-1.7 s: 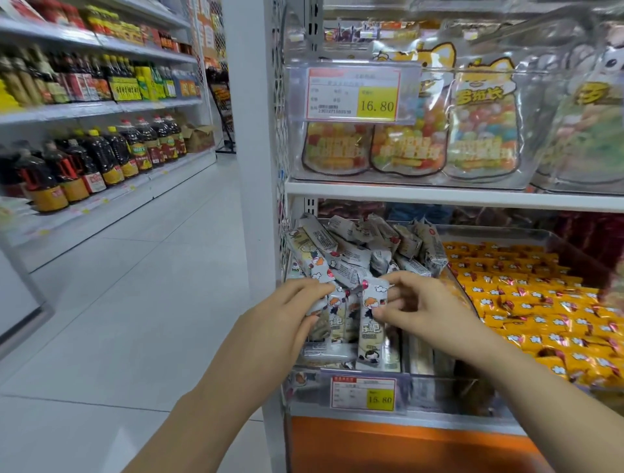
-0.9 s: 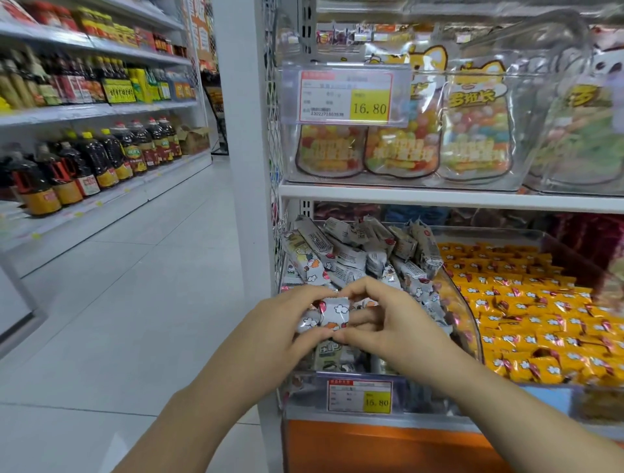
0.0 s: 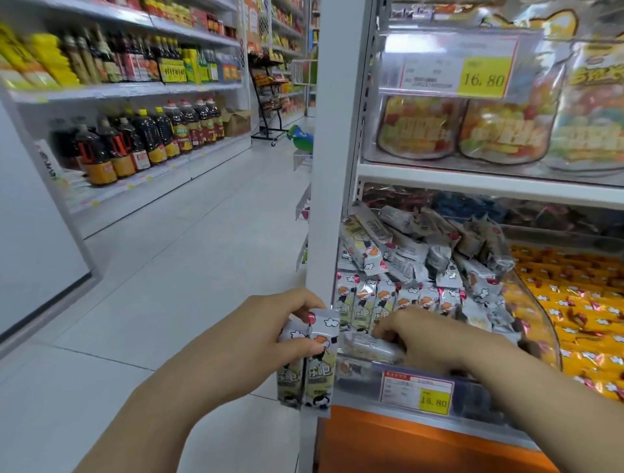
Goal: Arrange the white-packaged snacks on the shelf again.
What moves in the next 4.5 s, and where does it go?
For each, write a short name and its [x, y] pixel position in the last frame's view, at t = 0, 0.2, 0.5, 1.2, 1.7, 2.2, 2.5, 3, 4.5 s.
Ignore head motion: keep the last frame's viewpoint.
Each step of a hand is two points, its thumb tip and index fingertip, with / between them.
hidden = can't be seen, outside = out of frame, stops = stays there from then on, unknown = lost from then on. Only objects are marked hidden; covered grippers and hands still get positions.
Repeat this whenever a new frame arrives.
white snack packet: [321, 359] [325, 356] [339, 338] [411, 305] [384, 314] [383, 324] hidden hidden hidden
white snack packet: [291, 364] [295, 361] [307, 343] [392, 298] hidden hidden hidden hidden hidden
white snack packet: [371, 347] [373, 349] [376, 342] [460, 294] [431, 301] [418, 308] [404, 311] [412, 303] hidden
white snack packet: hidden hidden hidden [486, 291] [459, 299] [444, 304] [427, 313] [462, 303] [373, 335]
left hand: [332, 339]/[334, 319] [336, 338]/[339, 317] [343, 325]/[347, 287] [422, 294]/[424, 250] [364, 304]/[381, 276] [367, 317]/[378, 289] [426, 298]/[411, 266] [406, 293]/[414, 270] [333, 315]/[343, 307]
right hand: [397, 351]/[383, 347] [398, 353]/[379, 343] [396, 360]/[375, 323] [474, 330]/[482, 266] [438, 325]/[466, 270] [423, 329]/[446, 278] [403, 339]/[422, 282] [435, 326]/[478, 305] [366, 341]/[371, 317]

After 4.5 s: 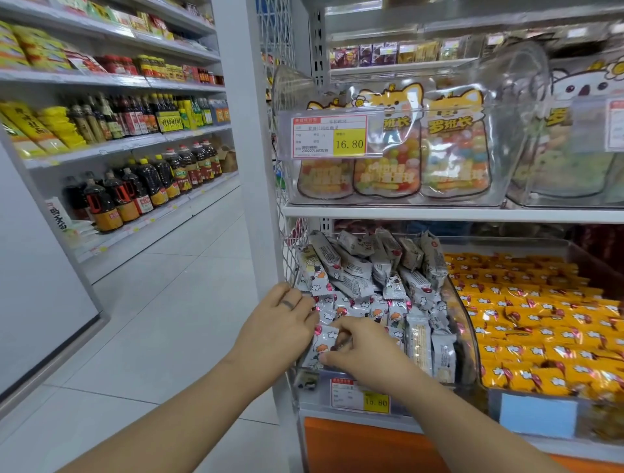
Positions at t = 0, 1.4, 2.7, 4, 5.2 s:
white snack packet: [314, 271] [314, 271] [310, 266] [337, 345] [326, 345]
white snack packet: [327, 254] [327, 254] [327, 254] [327, 254] [323, 267]
left hand: [289, 332]/[298, 325] [277, 347]/[288, 327] [289, 356]/[303, 353] [314, 351]/[323, 328] [288, 380]/[312, 366]
right hand: [315, 353]/[320, 331] [339, 342]/[321, 330] [319, 294]/[299, 271] [329, 352]/[333, 322] [348, 304]/[321, 280]

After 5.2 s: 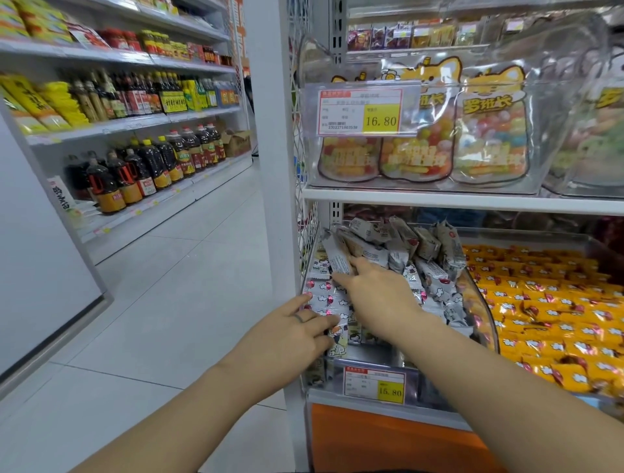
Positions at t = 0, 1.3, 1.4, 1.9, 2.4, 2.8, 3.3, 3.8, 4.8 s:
white snack packet: [337, 254] [381, 296] [371, 322] [340, 339] [334, 343] [336, 342] hidden hidden hidden
white snack packet: [365, 271] [365, 271] [365, 271] [365, 271] [365, 271] [358, 269] [371, 270] [382, 295] [358, 327]
left hand: [299, 367]/[324, 354] [337, 304]/[349, 284] [328, 321]/[341, 305] [318, 365]/[326, 349] [312, 366]/[321, 348] [327, 314]/[333, 313] [341, 312]/[352, 305] [359, 313]/[362, 281] [339, 338]/[354, 315]
right hand: [362, 292]/[334, 267] [391, 286]/[384, 267] [374, 302]/[369, 285] [331, 326]/[342, 319] [326, 338]/[342, 341] [374, 290]/[374, 268] [377, 271]/[385, 255] [400, 286]/[397, 272] [358, 322]/[371, 316]

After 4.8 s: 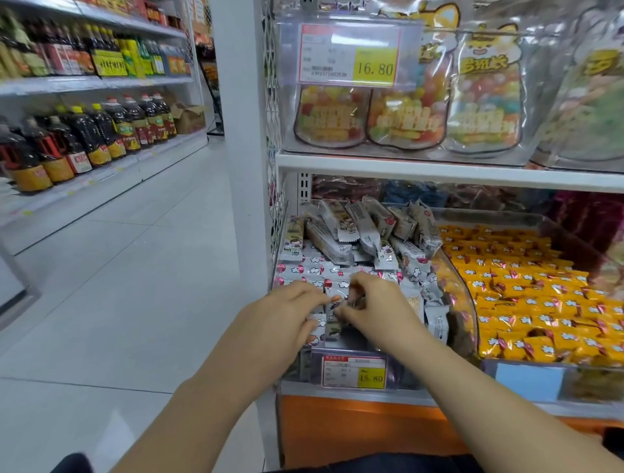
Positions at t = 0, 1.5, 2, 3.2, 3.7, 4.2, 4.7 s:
white snack packet: [335, 312] [325, 321] hidden hidden hidden hidden hidden
white snack packet: [339, 221] [341, 240] [358, 277] [337, 325] [337, 327] [337, 327] hidden
white snack packet: [384, 327] [384, 327] [384, 327] [383, 326] [381, 326] [373, 323] [345, 330]
left hand: [316, 325]/[332, 300] [329, 272]/[304, 226] [368, 296]/[369, 267] [310, 344]/[334, 321] [306, 357]/[336, 326] [298, 362]/[333, 326] [313, 313]/[342, 254]
right hand: [334, 307]/[349, 299] [363, 278]/[357, 264] [360, 282]/[359, 229] [377, 315]/[371, 283] [378, 327]/[368, 296] [372, 317]/[377, 297] [339, 337]/[342, 313]

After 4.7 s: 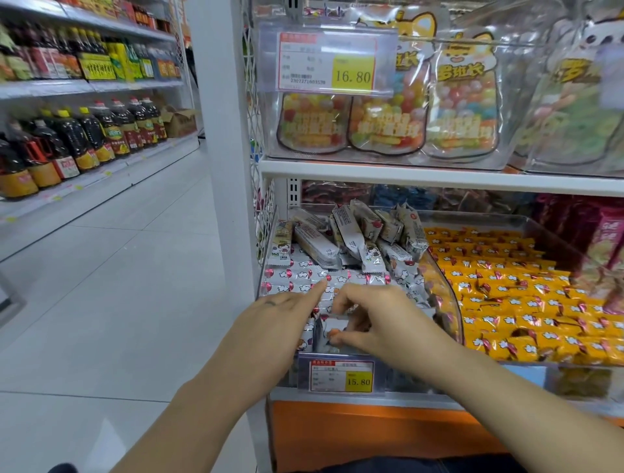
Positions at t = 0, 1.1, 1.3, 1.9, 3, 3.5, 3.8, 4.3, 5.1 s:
white snack packet: [333, 334] [345, 343] [345, 343] [345, 343] hidden hidden hidden hidden hidden
white snack packet: hidden [398, 329] [398, 334] [407, 292] [374, 297] [349, 331] [352, 333] [352, 333] hidden
white snack packet: hidden hidden hidden [413, 337] [413, 337] [413, 337] [413, 337] [404, 335] [402, 256]
left hand: [301, 317]/[329, 258] [289, 368]/[328, 330] [290, 357]/[331, 323] [371, 296]/[378, 263] [348, 307]/[344, 278] [349, 314]/[359, 295] [350, 310]/[359, 298] [350, 311]/[359, 299] [355, 276]/[350, 248]
right hand: [327, 341]/[329, 318] [393, 299]/[374, 284] [384, 315]/[366, 287] [411, 283]/[405, 261] [365, 295]/[374, 273] [346, 306]/[342, 276] [385, 294]/[377, 280] [388, 307]/[381, 290] [408, 262]/[417, 260]

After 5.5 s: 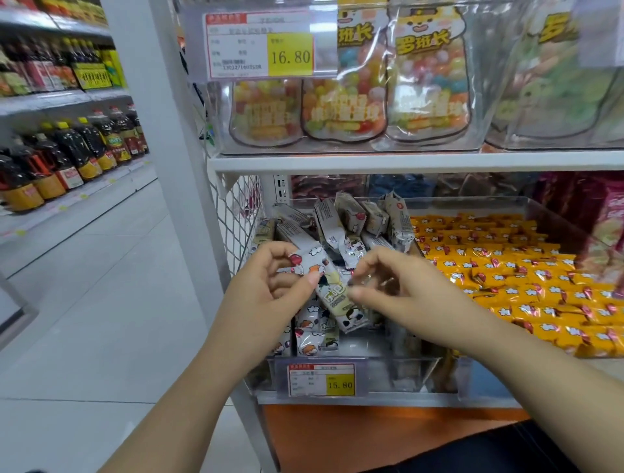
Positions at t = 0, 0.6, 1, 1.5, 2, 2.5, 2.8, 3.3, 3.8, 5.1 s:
white snack packet: [331, 288] [333, 322] [336, 329] [339, 337] hidden hidden hidden hidden hidden hidden
white snack packet: [330, 224] [335, 227] [363, 237] [340, 276] [360, 289] [338, 330] [334, 337] stops
white snack packet: [405, 346] [405, 346] [405, 346] hidden hidden hidden hidden hidden [408, 335] [294, 262]
left hand: [325, 273]/[308, 258] [338, 304]/[337, 283] [339, 302]/[339, 286] [336, 270]/[330, 265] [357, 302]/[354, 238] [326, 330]/[332, 308] [319, 328]/[320, 322] [313, 320]/[339, 291] [333, 322]/[345, 292] [290, 250]/[281, 216]
right hand: [347, 289]/[352, 279] [345, 256]/[345, 242] [389, 262]/[379, 244] [364, 321]/[351, 308] [355, 289]/[348, 247] [331, 339]/[336, 320] [326, 342]/[333, 327] [349, 314]/[332, 302] [392, 316]/[387, 305] [366, 314]/[365, 311]

